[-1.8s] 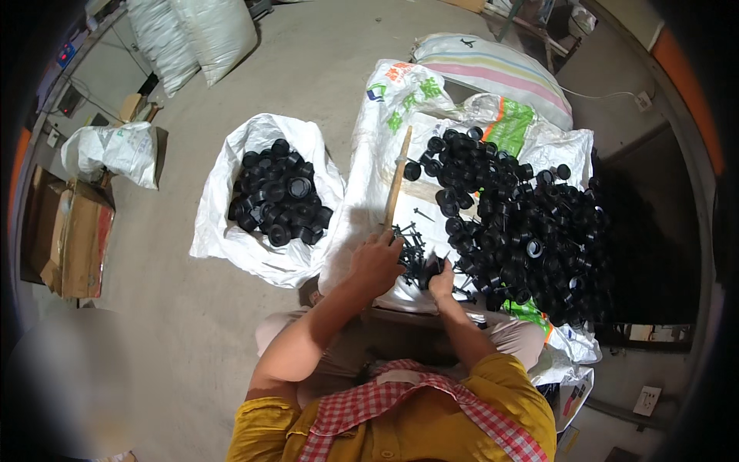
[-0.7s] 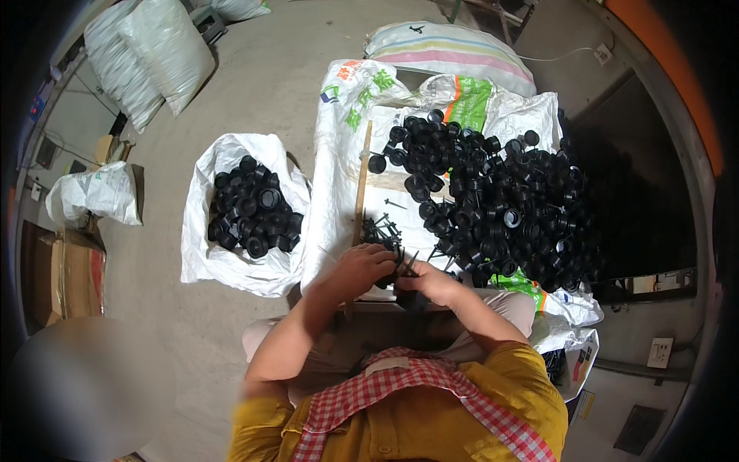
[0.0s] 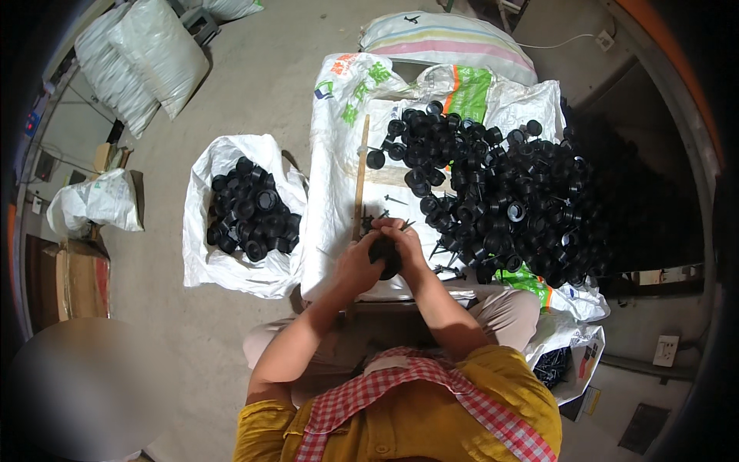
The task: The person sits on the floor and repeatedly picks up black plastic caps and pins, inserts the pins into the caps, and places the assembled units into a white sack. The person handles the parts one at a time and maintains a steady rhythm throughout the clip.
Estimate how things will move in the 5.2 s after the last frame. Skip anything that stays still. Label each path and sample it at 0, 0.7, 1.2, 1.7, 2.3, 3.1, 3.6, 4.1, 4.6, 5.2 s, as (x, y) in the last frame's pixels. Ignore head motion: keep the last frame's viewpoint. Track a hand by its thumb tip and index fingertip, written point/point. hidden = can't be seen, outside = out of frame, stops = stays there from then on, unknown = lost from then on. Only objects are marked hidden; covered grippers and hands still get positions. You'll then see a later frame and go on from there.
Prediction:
black plastic cap: hidden hidden (398, 226) (394, 265) hidden hidden hidden hidden hidden hidden
black plastic cap: hidden hidden (439, 232) (414, 240) (380, 251) hidden hidden hidden hidden hidden
black plastic cap: hidden hidden hidden hidden hidden hidden (370, 225) (394, 288) hidden hidden
black plastic cap: hidden hidden hidden hidden hidden (417, 243) (394, 243) (437, 304) (382, 256) hidden
left hand: (379, 259)/(377, 236) (290, 222)/(266, 179) (394, 232)/(381, 207) (383, 262)/(396, 251) (381, 258)/(385, 235) (364, 247)/(360, 205) (372, 230)/(372, 216) (384, 264)/(391, 255) (375, 253)/(383, 235) (331, 226)/(318, 188)
right hand: (385, 226)/(379, 223) (451, 215)/(458, 195) (437, 225)/(439, 219) (406, 273)/(407, 270) (389, 227)/(385, 217) (424, 248)/(422, 231) (409, 260)/(394, 216) (416, 287)/(408, 291) (388, 222)/(382, 215) (429, 234)/(438, 221)

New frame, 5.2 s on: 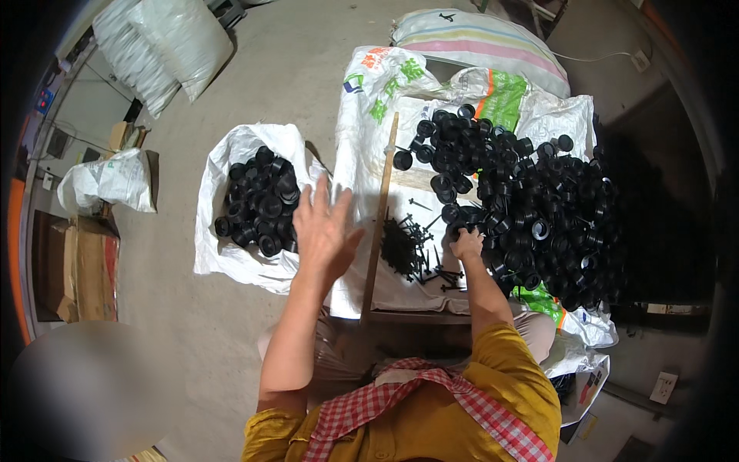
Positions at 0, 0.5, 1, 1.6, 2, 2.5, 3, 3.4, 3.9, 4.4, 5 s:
black plastic cap: hidden (400, 251) (411, 303) (318, 225) hidden hidden hidden hidden hidden hidden hidden
black plastic cap: (457, 232) (431, 241) (447, 324) (440, 318) (396, 253) hidden hidden hidden hidden hidden hidden
black plastic cap: hidden hidden hidden hidden hidden hidden (391, 244) (399, 269) (331, 225) hidden hidden
black plastic cap: hidden hidden hidden hidden hidden (442, 218) (415, 220) (428, 258) (443, 307) (394, 249) hidden
left hand: (354, 232)/(344, 191) (408, 256)/(404, 236) (405, 294)/(419, 282) (343, 235)/(340, 219) (392, 259)/(398, 234) (346, 235)/(334, 190) (400, 247)/(400, 227) (394, 271)/(405, 252) (353, 233)/(351, 218) (388, 262)/(402, 237) (342, 232)/(334, 188)
right hand: (449, 242)/(460, 229) (417, 284)/(421, 272) (425, 308)/(417, 311) (456, 286)/(443, 308) (404, 235)/(401, 226) (435, 246)/(435, 234) (397, 283)/(409, 254) (417, 287)/(419, 275) (452, 274)/(436, 288) (409, 237)/(405, 228) (466, 251)/(464, 235)

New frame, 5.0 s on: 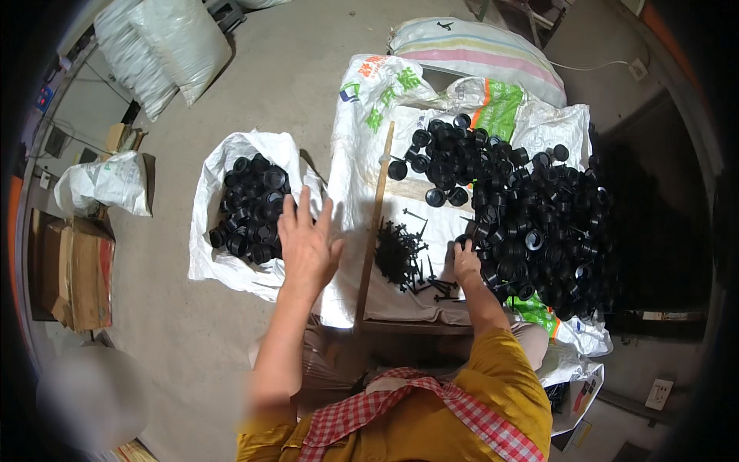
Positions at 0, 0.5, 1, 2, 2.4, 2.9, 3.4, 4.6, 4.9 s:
black plastic cap: (464, 243) (414, 258) (392, 300) (340, 242) hidden hidden hidden hidden hidden
black plastic cap: hidden hidden hidden hidden (421, 214) (383, 263) (396, 285) hidden hidden
black plastic cap: hidden hidden hidden hidden hidden hidden hidden (435, 218) (415, 234)
left hand: (334, 244)/(327, 200) (398, 259)/(383, 233) (397, 292)/(405, 277) (337, 245)/(339, 227) (350, 248)/(340, 211) (386, 275)/(397, 253) (388, 291)/(401, 262) (333, 236)/(322, 192) (380, 259)/(369, 220)
right hand: (459, 261)/(457, 244) (412, 270)/(424, 258) (412, 303)/(414, 291) (396, 261)/(402, 243) (421, 236)/(421, 221) (410, 290)/(428, 273) (408, 299)/(409, 291) (422, 219)/(431, 214) (424, 244)/(419, 239)

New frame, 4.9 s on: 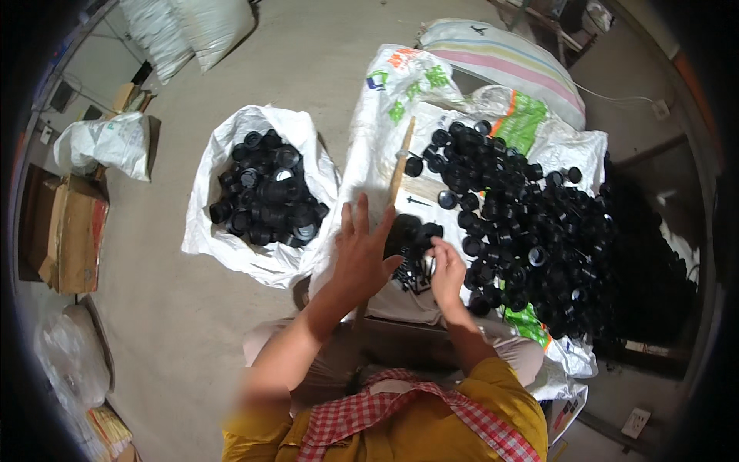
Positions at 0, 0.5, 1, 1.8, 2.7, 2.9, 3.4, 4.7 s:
black plastic cap: (428, 236) (418, 295) (393, 264) hidden hidden hidden hidden hidden
black plastic cap: hidden hidden hidden hidden (420, 219) (425, 223) (420, 288) hidden
black plastic cap: hidden hidden hidden hidden hidden hidden (458, 339) (300, 195)
left hand: (395, 257)/(390, 216) (397, 287)/(426, 274) (398, 271)/(405, 243) (338, 235)/(336, 185) (371, 251)/(366, 218) (379, 252)/(376, 218) (414, 280)/(425, 277) (291, 205)/(283, 183)
right hand: (437, 247)/(432, 241) (416, 303)/(419, 298) (421, 241)/(407, 227) (454, 210)/(477, 198) (420, 237)/(427, 231) (426, 245)/(428, 241) (462, 313)/(455, 332) (399, 254)/(426, 225)

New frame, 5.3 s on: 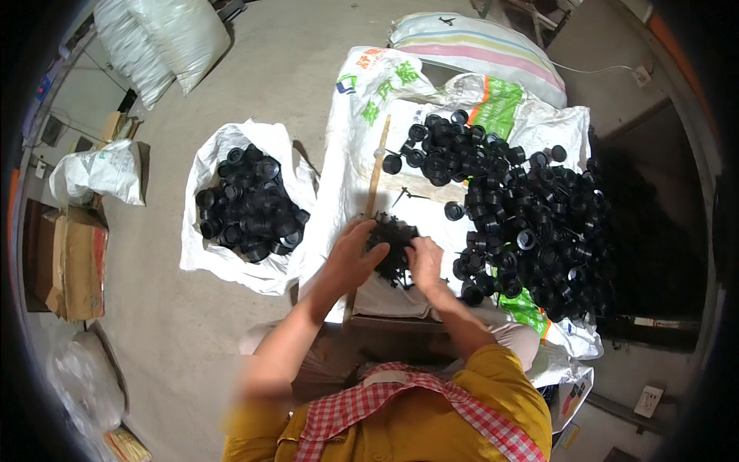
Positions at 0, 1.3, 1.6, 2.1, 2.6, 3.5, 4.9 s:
black plastic cap: (386, 237) (363, 238) hidden hidden hidden hidden hidden
black plastic cap: hidden (425, 282) (381, 261) (323, 224) hidden hidden hidden
black plastic cap: hidden hidden hidden hidden (445, 261) (378, 268) hidden
left hand: (382, 246)/(370, 222) (370, 250)/(377, 227) (370, 259)/(383, 234) (312, 225)/(318, 210) (333, 232)/(325, 189) (371, 276)/(382, 257) (375, 254)/(370, 217)
right hand: (407, 250)/(413, 247) (450, 250)/(432, 262) (397, 228)/(387, 224) (377, 253)/(398, 225) (440, 263)/(457, 247) (395, 282)/(395, 272) (481, 224)/(487, 218)

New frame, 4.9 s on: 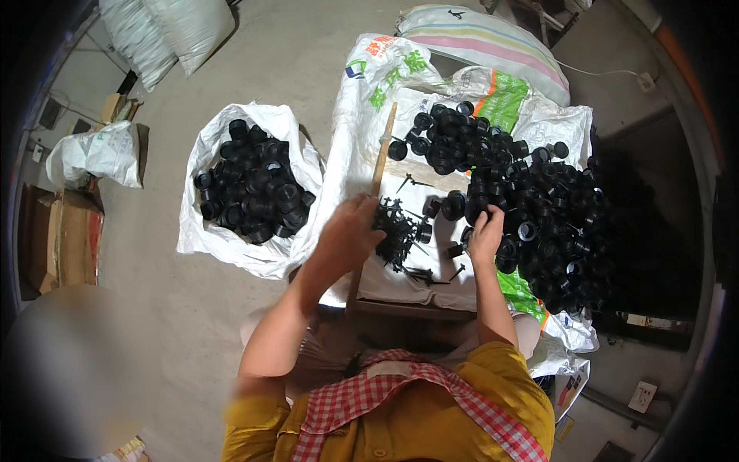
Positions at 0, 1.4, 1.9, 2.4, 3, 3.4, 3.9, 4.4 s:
black plastic cap: hidden (434, 316) (393, 258) hidden hidden hidden hidden hidden
black plastic cap: hidden hidden hidden (424, 233) (386, 253) (400, 281) hidden hidden
black plastic cap: hidden hidden hidden (436, 211) (408, 244) (435, 307) (392, 250) hidden
left hand: (381, 237)/(376, 200) (398, 274)/(407, 269) (395, 267)/(400, 236) (333, 208)/(318, 161) (382, 260)/(394, 240) (401, 285)/(410, 266) (393, 265)/(402, 240) (286, 195)/(266, 150)
right hand: (483, 213)/(489, 207) (420, 297)/(417, 283) (407, 225)/(408, 219) (415, 239)/(422, 227) (423, 249)/(431, 224) (423, 286)/(416, 302) (410, 225)/(409, 225) (452, 237)/(455, 256)

